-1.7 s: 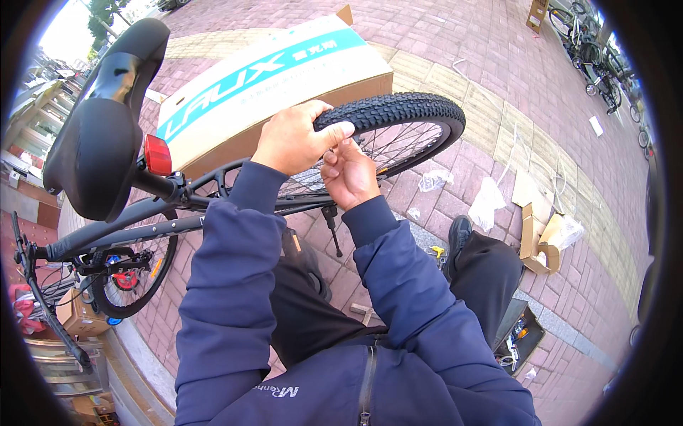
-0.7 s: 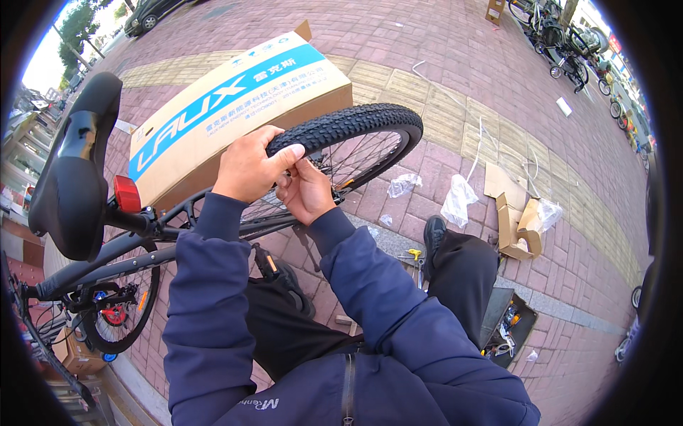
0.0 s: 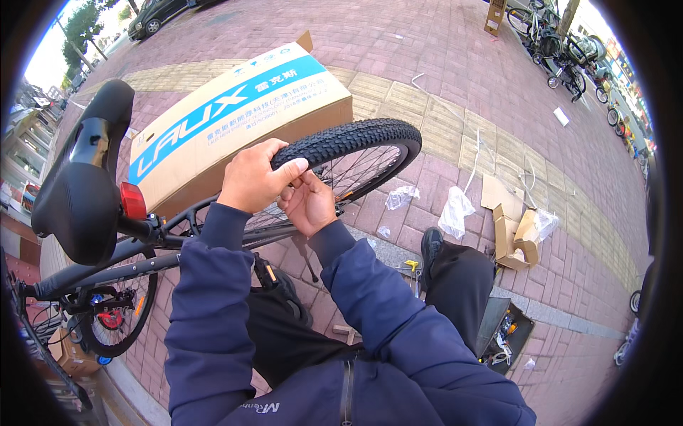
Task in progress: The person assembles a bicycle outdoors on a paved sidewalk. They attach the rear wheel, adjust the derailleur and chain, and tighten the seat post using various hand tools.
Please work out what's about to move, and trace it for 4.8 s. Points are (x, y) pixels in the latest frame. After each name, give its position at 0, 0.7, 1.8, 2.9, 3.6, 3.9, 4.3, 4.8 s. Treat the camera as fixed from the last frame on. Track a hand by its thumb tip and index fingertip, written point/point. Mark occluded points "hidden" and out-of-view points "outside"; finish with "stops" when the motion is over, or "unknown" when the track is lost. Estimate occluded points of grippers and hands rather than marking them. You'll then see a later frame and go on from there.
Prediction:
left hand: (302, 163)/(289, 154) (305, 164)/(289, 155) (311, 159)/(291, 146) (306, 238)/(301, 238) (319, 234)/(313, 235) (314, 237)/(309, 240) (273, 231)/(275, 236) (158, 245)/(160, 242)
right hand: (303, 167)/(289, 163) (309, 166)/(297, 168) (305, 164)/(296, 164) (357, 209)/(359, 204) (361, 216)/(359, 218) (368, 204)/(367, 205) (349, 177)/(348, 169) (318, 167)/(306, 130)

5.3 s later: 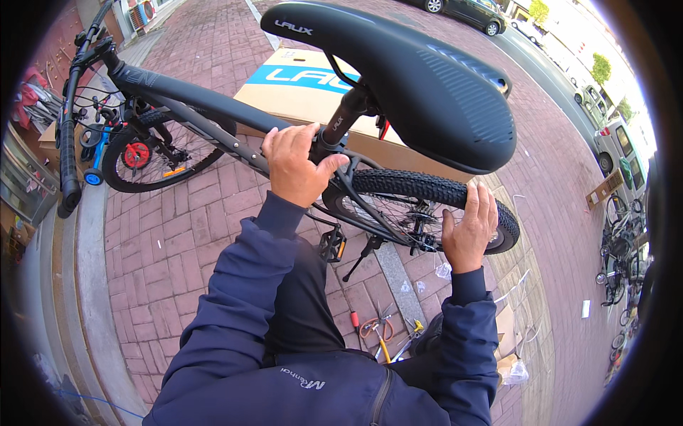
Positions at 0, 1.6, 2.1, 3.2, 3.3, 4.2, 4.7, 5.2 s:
silver L-shaped socket wrench: hidden hidden hidden hidden hidden hidden (414, 272) (474, 200)
right hand: (451, 214)/(474, 184) (419, 324)/(424, 325) (373, 355)/(375, 356) (389, 344)/(392, 347) (388, 345)/(391, 347) (383, 332)/(385, 333) (411, 294)/(413, 294) (464, 225)/(456, 230)

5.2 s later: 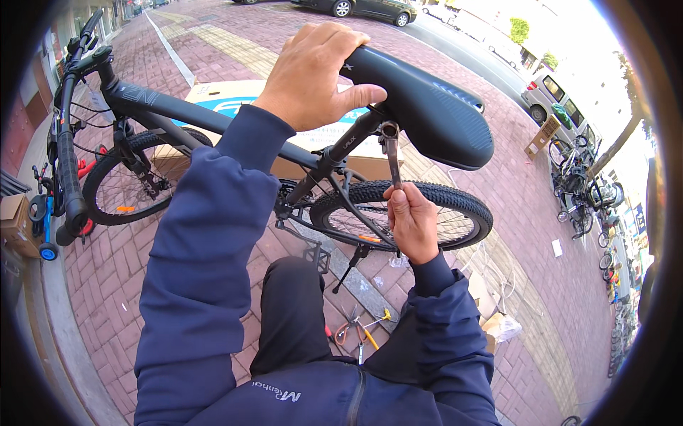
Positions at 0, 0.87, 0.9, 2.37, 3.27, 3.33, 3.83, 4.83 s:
silver L-shaped socket wrench: (394, 168) (384, 187) (388, 180) (420, 168) (368, 165) (368, 165) (429, 164) (337, 177)
left hand: (380, 94)/(363, 38) (379, 98)/(363, 39) (379, 98)/(363, 39) (373, 133)/(373, 36) (373, 121)/(365, 39) (372, 121)/(365, 38) (371, 122)/(362, 32) (370, 128)/(364, 38)
right hand: (392, 192)/(386, 200) (389, 217)/(388, 218) (392, 211)/(392, 212) (437, 182)/(451, 200) (361, 180)/(335, 189) (363, 181)/(339, 191) (453, 184)/(458, 187) (342, 180)/(304, 182)

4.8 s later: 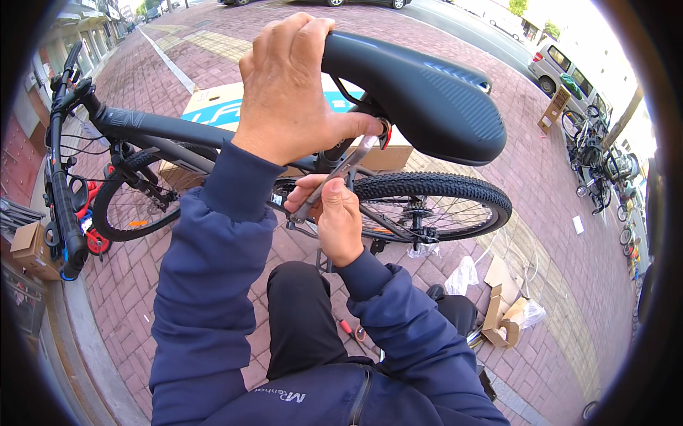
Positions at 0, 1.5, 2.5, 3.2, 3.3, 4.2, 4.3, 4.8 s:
silver L-shaped socket wrench: (335, 177) (374, 178) (414, 161) (390, 170) (379, 169) (421, 202) (408, 216) (533, 116)
left hand: (362, 121)/(336, 23) (366, 125)/(328, 24) (362, 116)/(331, 24) (361, 127)/(330, 24) (362, 126)/(330, 23) (383, 167)/(318, 80) (397, 230)/(352, 148) (356, 49)/(323, 41)
right hand: (339, 180)/(301, 185) (372, 201)/(350, 221) (425, 177)/(438, 199) (392, 192)/(381, 218) (377, 190)/(359, 211) (430, 221)/(426, 241) (415, 241)/(403, 260) (500, 116)/(486, 102)

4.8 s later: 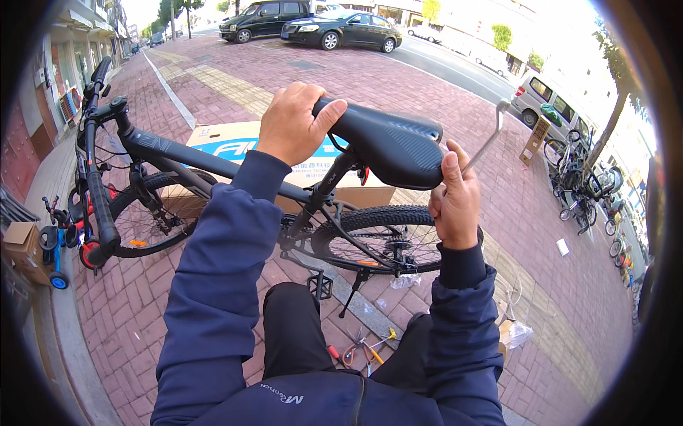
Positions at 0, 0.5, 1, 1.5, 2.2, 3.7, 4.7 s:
silver L-shaped socket wrench: (482, 149) (486, 142) (486, 137) (485, 131) (475, 136) (455, 127) (397, 177)
left hand: (343, 108)/(320, 99) (352, 83)/(315, 103) (344, 47)/(317, 48) (322, 47)/(312, 22) (425, 226)/(425, 157) (360, 139)/(328, 106) (361, 144)/(322, 108)
right hand: (452, 153)/(446, 142) (447, 142)/(439, 128) (444, 145)/(437, 130) (443, 142)/(437, 127) (445, 146)/(437, 134) (434, 143)/(433, 126) (415, 187)/(433, 201)

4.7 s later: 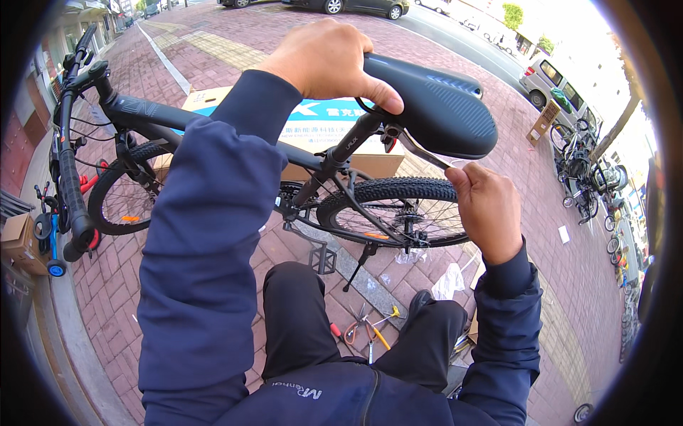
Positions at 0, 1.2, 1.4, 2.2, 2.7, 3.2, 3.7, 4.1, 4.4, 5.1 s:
silver L-shaped socket wrench: (429, 157) (423, 155) (432, 141) (365, 172) (435, 143) (427, 141) (426, 136) (395, 150) (370, 151) (425, 138)
left hand: (396, 115)/(344, 67) (400, 105)/(351, 61) (395, 97)/(343, 65) (401, 100)/(353, 63) (397, 98)/(352, 55) (392, 94)/(345, 58) (394, 93)/(345, 63) (394, 91)/(346, 61) (393, 91)/(349, 58) (390, 88)/(342, 53)
right hand: (450, 171)/(467, 188) (437, 169)/(451, 193) (457, 151)/(476, 168) (359, 183)/(338, 203) (452, 155)/(473, 178) (451, 151)/(473, 171) (449, 148)/(470, 169) (395, 166)/(385, 188) (362, 167)/(335, 183) (449, 150)/(468, 172)

